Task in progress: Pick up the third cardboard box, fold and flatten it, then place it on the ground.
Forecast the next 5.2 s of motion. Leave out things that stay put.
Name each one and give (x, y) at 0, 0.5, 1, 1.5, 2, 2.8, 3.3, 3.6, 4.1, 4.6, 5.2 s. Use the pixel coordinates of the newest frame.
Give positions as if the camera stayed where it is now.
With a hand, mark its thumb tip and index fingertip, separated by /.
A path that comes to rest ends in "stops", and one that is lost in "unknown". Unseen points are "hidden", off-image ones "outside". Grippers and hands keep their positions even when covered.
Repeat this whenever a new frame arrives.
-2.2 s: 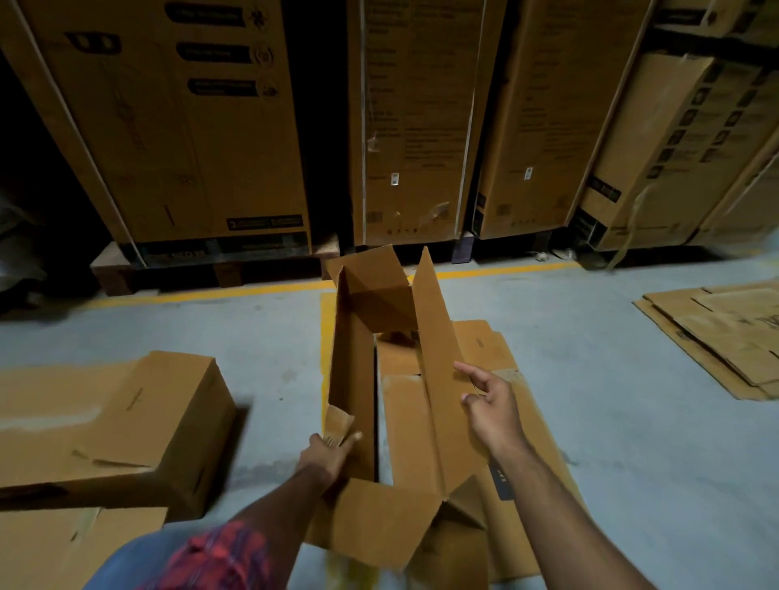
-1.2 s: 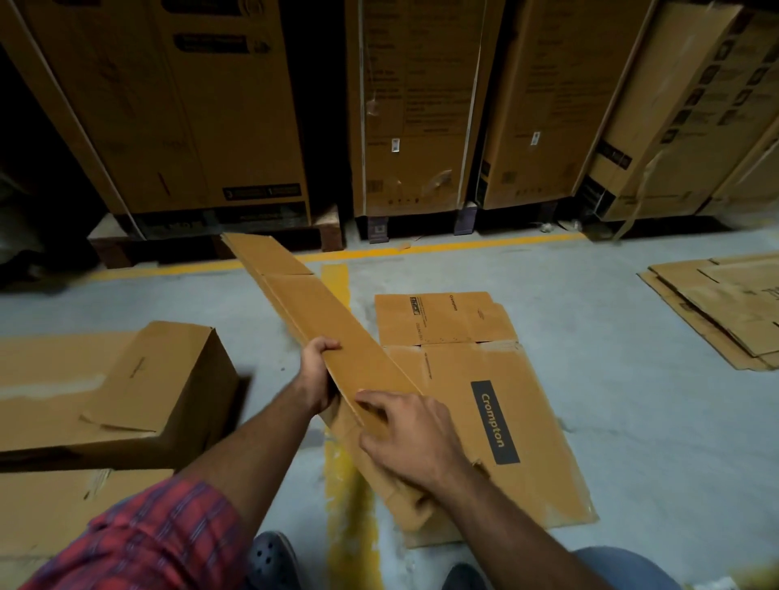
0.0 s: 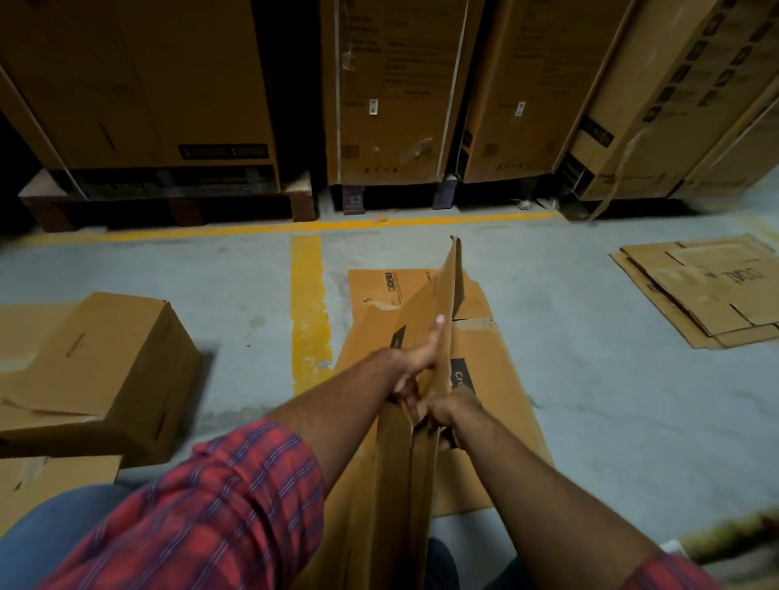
brown Crompton cardboard box: (402, 420) (371, 407) (387, 393) (415, 316) (426, 282) (414, 294) (438, 339) (444, 349) (440, 344) (417, 340) (417, 340)
left hand: (444, 312)/(431, 374) (408, 432)/(409, 464) (346, 465)/(337, 471) (393, 387)/(370, 323) (427, 282)/(419, 275) (345, 232)/(354, 248) (367, 332)/(339, 318) (392, 422)/(382, 414) (392, 421)/(365, 390) (381, 407)/(366, 369) (202, 312)/(185, 245)
right hand: (429, 425)/(442, 416) (411, 386)/(415, 429) (445, 404)/(457, 400) (467, 305)/(470, 293) (459, 289)/(458, 262) (477, 345)/(457, 364) (510, 376)/(532, 385) (520, 399)/(523, 397) (484, 417)/(519, 377) (460, 425)/(479, 395) (288, 332)/(313, 291)

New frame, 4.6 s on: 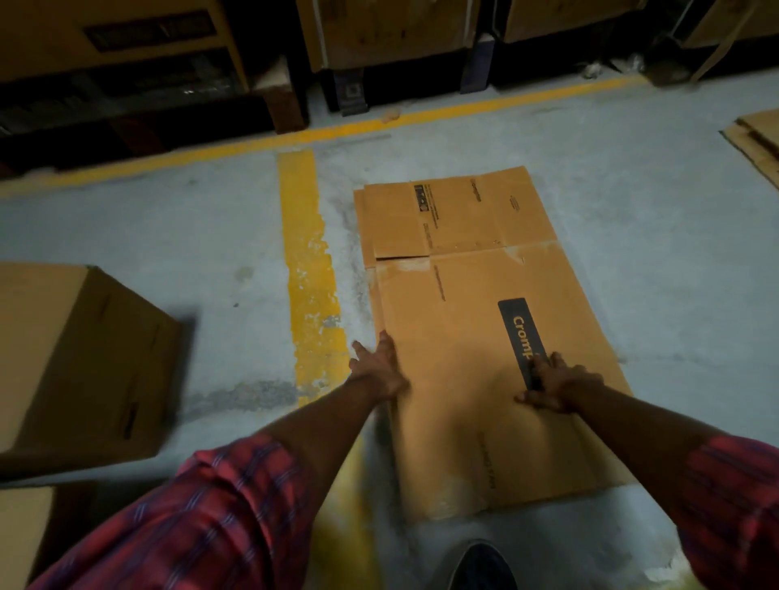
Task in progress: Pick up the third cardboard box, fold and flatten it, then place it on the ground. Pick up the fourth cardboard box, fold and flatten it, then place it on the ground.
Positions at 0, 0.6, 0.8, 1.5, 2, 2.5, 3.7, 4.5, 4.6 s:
brown Crompton cardboard box: (27, 535) (27, 535) (27, 535) (27, 535) outside outside hidden (102, 68) (159, 98)
left hand: (402, 380)/(380, 329) (53, 300)/outside outside outside outside outside unknown
right hand: (512, 397)/(537, 352) (214, 320)/(257, 237) outside/(9, 241) outside outside outside unknown

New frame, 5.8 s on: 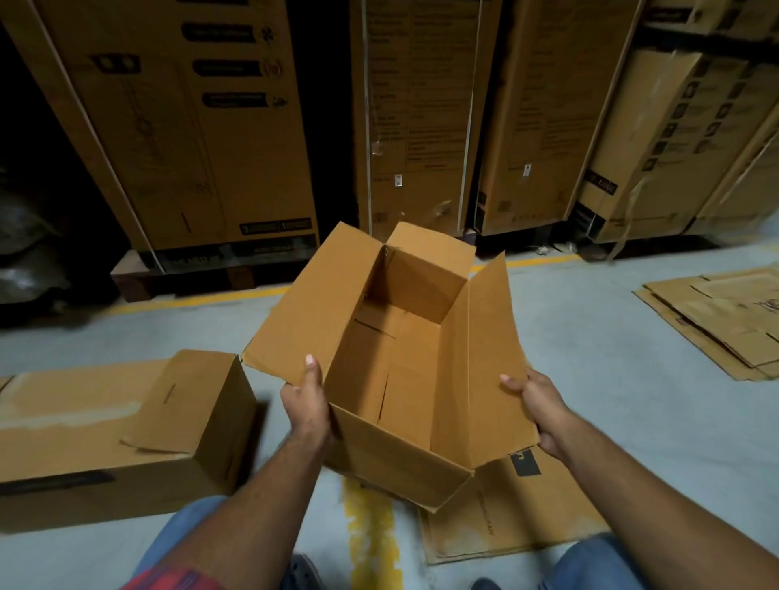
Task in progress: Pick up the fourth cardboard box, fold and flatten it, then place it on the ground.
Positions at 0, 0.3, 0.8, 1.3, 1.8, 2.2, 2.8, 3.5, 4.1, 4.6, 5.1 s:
brown Crompton cardboard box: (396, 365) (401, 377) (442, 360) (424, 370) (423, 364) (441, 368) (459, 372) (439, 360) (440, 362) (433, 388) (437, 382)
left hand: (314, 359)/(307, 371) (357, 392)/(294, 371) (388, 380)/(398, 373) (342, 370)/(349, 369) (316, 369)/(324, 364) (344, 407)/(317, 434) (408, 327)/(376, 327) (383, 350)/(383, 359) (344, 372)/(352, 366) (385, 352)/(376, 336) (370, 334)/(377, 323)
right hand: (502, 380)/(499, 371) (493, 355)/(495, 346) (446, 309)/(431, 320) (465, 361)/(485, 371) (449, 391)/(461, 357) (446, 408)/(462, 348) (429, 423)/(449, 368) (403, 391)/(438, 392) (408, 412)/(429, 425) (469, 444)/(520, 429) (510, 421)/(538, 437)

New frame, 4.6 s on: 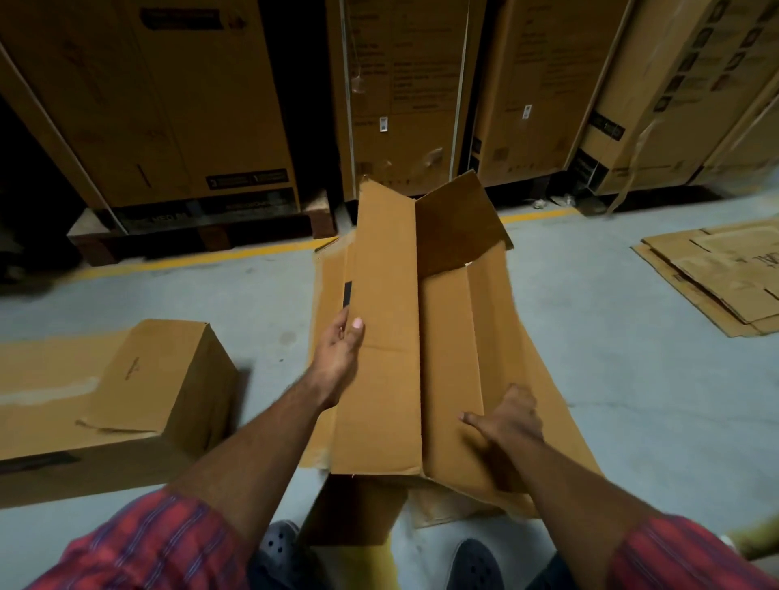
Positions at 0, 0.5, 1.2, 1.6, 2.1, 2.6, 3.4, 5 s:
brown Crompton cardboard box: (420, 359) (423, 352) (361, 354) (350, 331) (374, 327) (427, 343) (445, 321) (468, 378)
left hand: (364, 322)/(355, 303) (347, 302)/(355, 289) (321, 273)/(322, 279) (357, 325)/(352, 312) (368, 294)/(366, 284) (374, 347)/(348, 362) (369, 373)/(384, 389) (417, 435)/(394, 433)
right hand: (459, 416)/(513, 398) (503, 391)/(531, 406) (411, 378)/(415, 379) (372, 372)/(372, 348) (343, 376)/(376, 327) (443, 334)/(441, 309) (523, 319)/(523, 303) (525, 418)/(561, 385)

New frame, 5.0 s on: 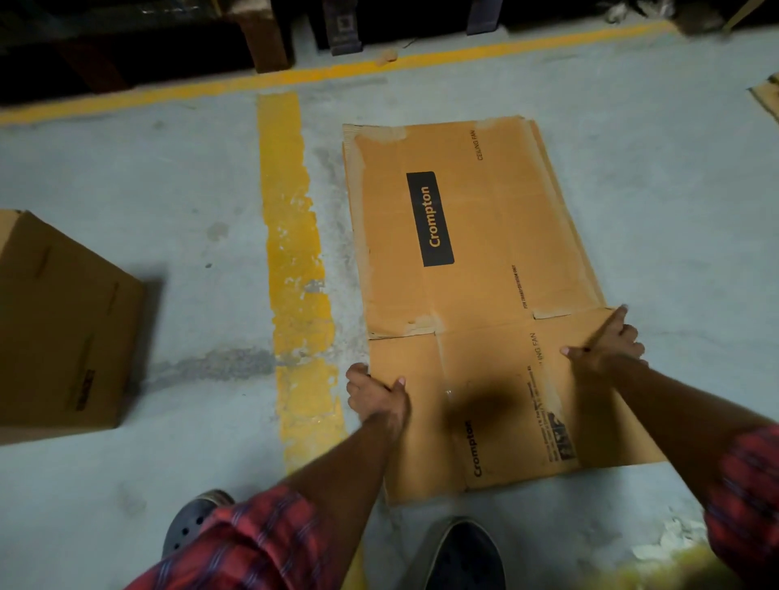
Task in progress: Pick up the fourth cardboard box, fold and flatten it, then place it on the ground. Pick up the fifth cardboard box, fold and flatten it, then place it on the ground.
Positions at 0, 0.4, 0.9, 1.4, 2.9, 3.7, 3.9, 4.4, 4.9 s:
brown Crompton cardboard box: (481, 298) (479, 299) (488, 298) (467, 288) (463, 296) (478, 317) (482, 319) (432, 233) (432, 233)
right hand: (561, 356)/(625, 311) (566, 366)/(616, 366) (490, 272)/(538, 246) (449, 342)/(420, 301) (573, 330)/(579, 324) (586, 402)/(618, 376) (556, 380)/(593, 358) (333, 225)/(374, 173) outside

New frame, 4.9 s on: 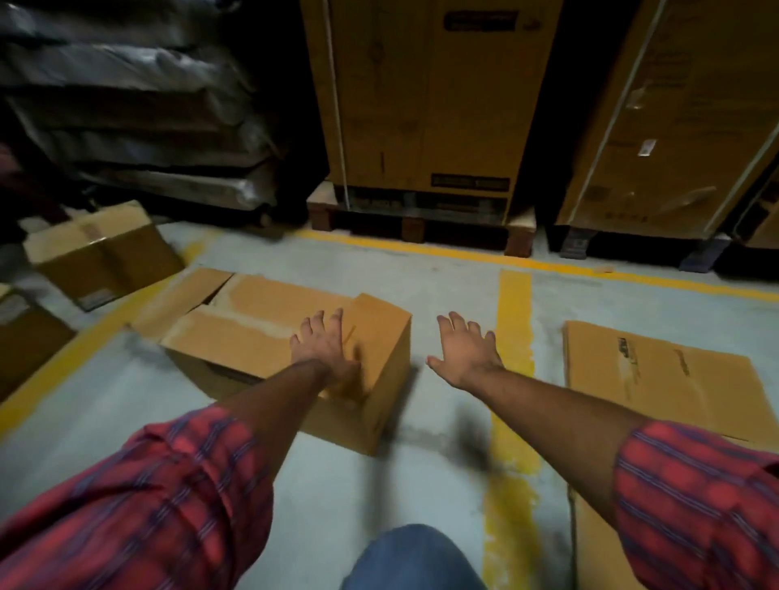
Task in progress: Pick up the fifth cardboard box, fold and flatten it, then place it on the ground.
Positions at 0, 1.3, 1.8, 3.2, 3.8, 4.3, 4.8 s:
brown Crompton cardboard box: (274, 347) (321, 348) (400, 351) (601, 338) (583, 377) (654, 434) (641, 385)
left hand: (364, 363)/(335, 306) (378, 388)/(378, 321) (442, 337)/(426, 291) (652, 234)/(615, 177) (547, 252)/(495, 242) (764, 360)/(656, 315) outside/(691, 404)
right hand: (427, 356)/(443, 316) (429, 358)/(426, 373) (521, 328)/(526, 317) outside outside (769, 392)/outside (777, 274)/outside

